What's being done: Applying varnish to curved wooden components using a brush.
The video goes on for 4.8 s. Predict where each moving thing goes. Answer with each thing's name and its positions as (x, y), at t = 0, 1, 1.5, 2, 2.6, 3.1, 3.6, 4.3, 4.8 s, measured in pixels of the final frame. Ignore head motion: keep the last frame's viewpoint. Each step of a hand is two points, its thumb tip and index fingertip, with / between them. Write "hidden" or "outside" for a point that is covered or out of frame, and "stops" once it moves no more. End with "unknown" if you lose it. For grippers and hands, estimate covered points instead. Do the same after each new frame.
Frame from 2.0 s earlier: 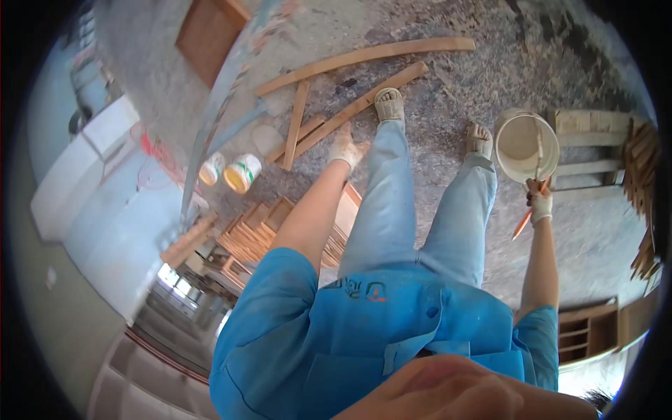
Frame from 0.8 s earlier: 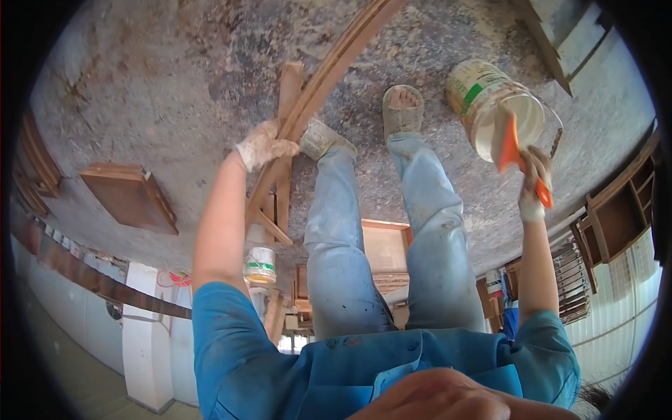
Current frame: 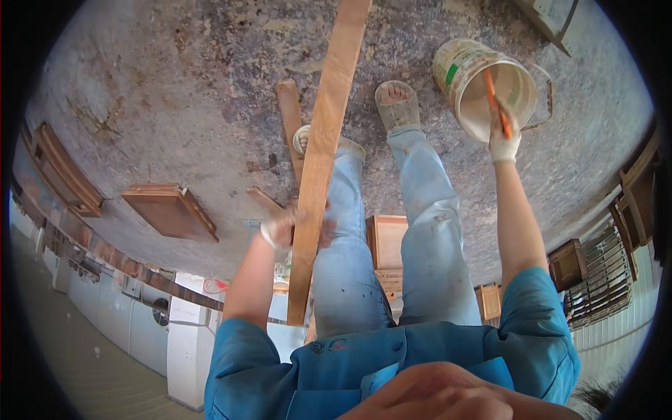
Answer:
wide orange-handled brush: (496, 103) (410, 59) outside (253, 170) (208, 396) outside outside (199, 401) (345, 297)
long curved wooden slat: (327, 126) (292, 141) (297, 122) (263, 152) (206, 277) (274, 128) (296, 145) (200, 285) (192, 271)
left hand: (301, 215)/(328, 210) (227, 347)/(236, 332) (205, 332)/(202, 323) (202, 337)/(202, 321) (196, 365)/(188, 339) (203, 345)/(202, 332) (197, 353)/(202, 341) (199, 372)/(185, 356) (205, 368)/(186, 379)
right hand: (492, 111)/(496, 101) (425, 49)/(416, 38) outside (253, 169)/(243, 154) (214, 395)/(204, 394) outside outside (202, 405)/(197, 403) (397, 323)/(355, 293)

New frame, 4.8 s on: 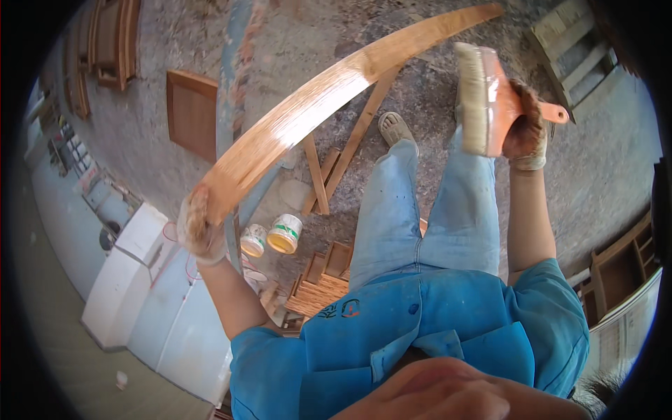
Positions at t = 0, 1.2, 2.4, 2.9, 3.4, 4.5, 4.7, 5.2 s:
wide orange-handled brush: (499, 103) (354, 68) (518, 123) (520, 152) (534, 131) (469, 21) (499, 23) (359, 81)
long curved wooden slat: (346, 78) (306, 126) (327, 64) (329, 54) (345, 71) (358, 89) stops
left hand: (230, 208)/(205, 198) (221, 214)/(232, 210) (200, 194)/(215, 195) (196, 197)/(211, 200) (207, 201)/(221, 203) (195, 225)/(211, 225) (196, 219)/(211, 218) (203, 213)/(218, 210)
right hand: (529, 100)/(517, 85) (354, 56)/(349, 47) (520, 114)/(519, 117) (526, 152)/(525, 154) (541, 127)/(540, 119) (476, 20)/(472, 15) (502, 19)/(503, 17) (359, 82)/(350, 70)

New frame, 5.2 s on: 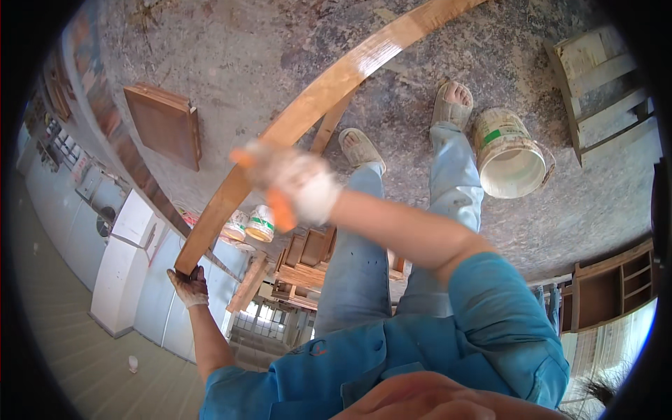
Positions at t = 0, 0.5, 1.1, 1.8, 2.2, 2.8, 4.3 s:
wide orange-handled brush: (262, 181) (466, 37) (194, 314) (455, 70) (555, 227) (537, 329) (611, 318)
long curved wooden slat: (315, 102) (313, 111) (240, 201) (237, 227) hidden hidden hidden
left hand: (169, 270)/(181, 261) (180, 262)/(190, 253) (175, 289)/(180, 276) (168, 328)/(165, 309) (112, 419)/(101, 393) unknown
right hand: (264, 179)/(250, 167) (458, 29)/(463, 28) (199, 314)/(188, 313) (456, 62)/(460, 55) (572, 229)/(569, 212) (541, 324)/(550, 300) (617, 332)/(629, 289)

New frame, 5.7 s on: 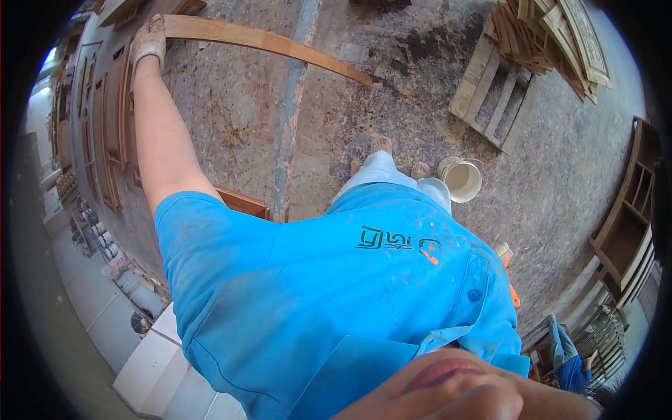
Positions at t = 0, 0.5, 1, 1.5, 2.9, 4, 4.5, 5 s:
wide orange-handled brush: (506, 268) (521, 236) (522, 200) (484, 196) (454, 189) (382, 190) (413, 142) (357, 214)
long curved wooden slat: (275, 43) (302, 61) (302, 61) (302, 61) (302, 61) hidden hidden hidden
long curved wooden slat: (360, 219) (360, 219) (360, 219) (360, 219) (382, 230) (332, 217) (336, 223) (333, 216)
left hand: (158, 17)/(151, 25) (190, 119)/(179, 125) (328, 290)/(319, 292) (347, 255)/(332, 252) (332, 266)/(304, 248) (270, 328)/(244, 317) (257, 334)/(254, 328) (251, 330)/(255, 325)
right hand: (504, 251)/(504, 245) (520, 231)/(520, 223) (528, 195)/(526, 189) (489, 191)/(488, 185) (458, 192)/(457, 186) (386, 184)/(381, 181) (410, 137)/(410, 136) (363, 213)/(362, 211)

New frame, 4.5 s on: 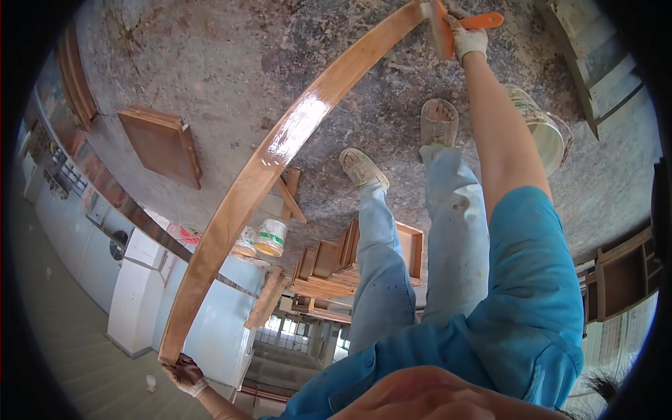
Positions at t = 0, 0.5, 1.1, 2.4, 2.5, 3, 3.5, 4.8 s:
wide orange-handled brush: (449, 28) (260, 226) (388, 42) (242, 295) (216, 313) (163, 384) (178, 417) (521, 124)
long curved wooden slat: (268, 163) (262, 149) (267, 167) (191, 270) (193, 271) (193, 304) (199, 317) (175, 128)
left hand: (168, 367)/(164, 357) (164, 353)/(167, 343) (170, 351)/(171, 342) (161, 379)/(161, 359) (162, 381)/(161, 362) (168, 395)/(164, 378) (174, 393)/(175, 382) (110, 415)/(97, 395)
right hand: (444, 16)/(444, 15) (279, 220)/(276, 217) (380, 42)/(383, 33) (219, 297)/(225, 277) (201, 317)/(202, 298) (147, 391)/(139, 372) (183, 417)/(170, 416) (513, 121)/(517, 116)

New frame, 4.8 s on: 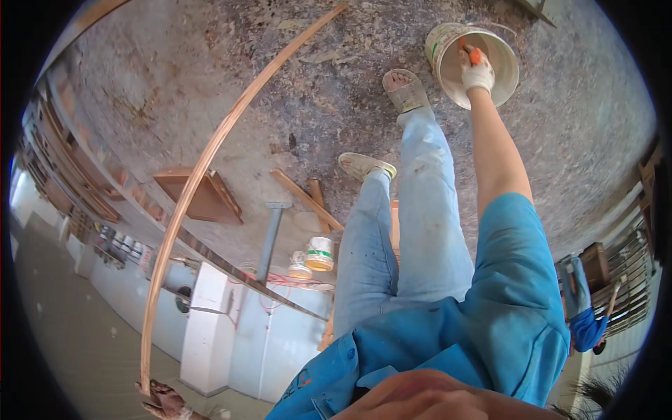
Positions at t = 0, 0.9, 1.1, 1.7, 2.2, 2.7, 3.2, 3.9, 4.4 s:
wide orange-handled brush: (470, 55) (409, 73) (331, 81) (278, 125) (360, 22) (200, 258) (202, 392) (169, 330) (196, 286)
long curved wooden slat: (200, 168) (223, 180) (235, 180) (252, 183) (261, 170) (227, 220) (181, 319) (189, 336) (194, 337)
left hand: (147, 400)/(138, 383) (170, 382)/(157, 371) (173, 377)/(163, 366) (179, 367)/(172, 359) (184, 358)/(177, 351) (185, 357)/(176, 348) (178, 368)/(165, 354) (193, 377)/(174, 367) (201, 378)/(180, 367)
right hand: (461, 55)/(464, 49) (416, 66)/(408, 54) (337, 67)/(333, 60) (283, 122)/(272, 111) (352, 21)/(357, 20) (198, 259)/(187, 254) (200, 387)/(189, 391) (156, 334)/(150, 321) (181, 291)/(176, 272)

